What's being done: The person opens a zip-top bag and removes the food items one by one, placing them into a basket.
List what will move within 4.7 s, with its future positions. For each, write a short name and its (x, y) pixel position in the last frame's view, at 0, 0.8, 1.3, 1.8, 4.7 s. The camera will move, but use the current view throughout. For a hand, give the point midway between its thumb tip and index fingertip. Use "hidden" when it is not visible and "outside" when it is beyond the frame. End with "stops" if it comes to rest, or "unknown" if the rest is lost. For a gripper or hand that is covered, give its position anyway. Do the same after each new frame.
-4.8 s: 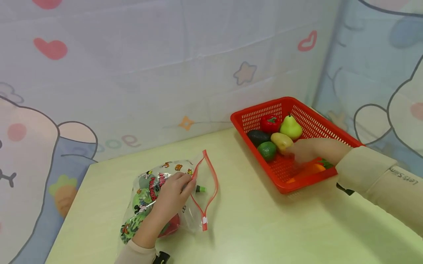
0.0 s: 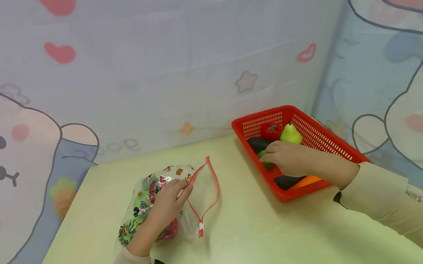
red bell pepper: (167, 229) (167, 229) (170, 225) (174, 219) (301, 159)

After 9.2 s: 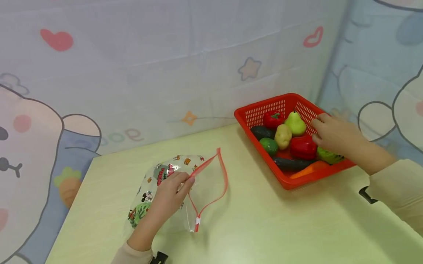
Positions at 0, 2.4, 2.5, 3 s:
dark green oval squash: (163, 173) (203, 191) (207, 196) hidden
right hand: (304, 134) (199, 190) (204, 192) unknown

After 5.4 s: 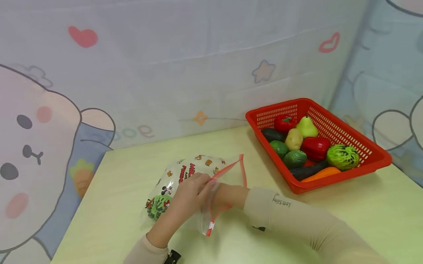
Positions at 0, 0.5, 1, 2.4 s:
left hand: (212, 182) (212, 183) (203, 184) unknown

